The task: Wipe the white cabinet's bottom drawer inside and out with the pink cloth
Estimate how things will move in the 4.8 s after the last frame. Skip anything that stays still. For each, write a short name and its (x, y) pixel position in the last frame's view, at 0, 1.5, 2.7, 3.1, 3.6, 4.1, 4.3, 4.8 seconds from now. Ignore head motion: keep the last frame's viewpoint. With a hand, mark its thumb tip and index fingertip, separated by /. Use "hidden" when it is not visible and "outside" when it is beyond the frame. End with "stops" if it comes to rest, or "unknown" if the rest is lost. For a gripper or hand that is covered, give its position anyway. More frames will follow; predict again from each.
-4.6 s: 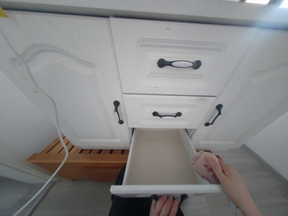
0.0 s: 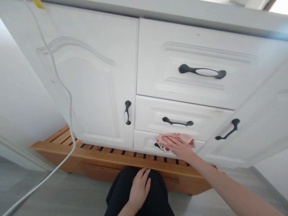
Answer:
pink patterned cloth: (175, 141) (144, 139) (182, 161) (149, 138) (140, 151) (174, 158) (189, 159) (208, 205)
right hand: (174, 146)/(161, 142) (136, 147)/(132, 136) (189, 164)/(180, 158) (154, 143)/(147, 137) (141, 153)/(132, 151) (180, 159)/(166, 156) (193, 161)/(179, 158) (209, 206)/(205, 196)

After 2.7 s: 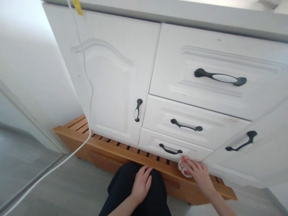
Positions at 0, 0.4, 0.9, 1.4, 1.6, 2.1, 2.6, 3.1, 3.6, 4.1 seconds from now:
pink patterned cloth: (185, 166) (155, 137) (145, 148) (177, 161) (193, 166) outside outside outside outside outside
left hand: (150, 176)/(153, 168) (151, 176)/(153, 168) (150, 175)/(152, 168) (150, 176)/(152, 169) (150, 176)/(152, 169) (150, 179)/(152, 170) outside/(200, 205) outside/(190, 207) outside/(194, 213) outside
right hand: (192, 170)/(183, 163) (159, 143)/(154, 135) (145, 150)/(137, 147) (184, 164)/(169, 158) (197, 168)/(183, 163) outside/(206, 207) outside outside outside outside

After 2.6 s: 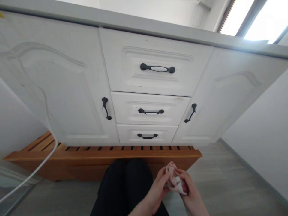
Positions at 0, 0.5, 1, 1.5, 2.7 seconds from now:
pink patterned cloth: (176, 179) (168, 186) (168, 198) (172, 183) (173, 169)
left hand: (169, 173)/(171, 167) (167, 174)/(166, 171) (170, 180)/(168, 174) (170, 173)/(172, 172) (170, 184)/(171, 172)
right hand: (176, 186)/(175, 178) (175, 200)/(165, 193) (168, 199)/(162, 198) (176, 182)/(173, 174) (177, 169)/(177, 162)

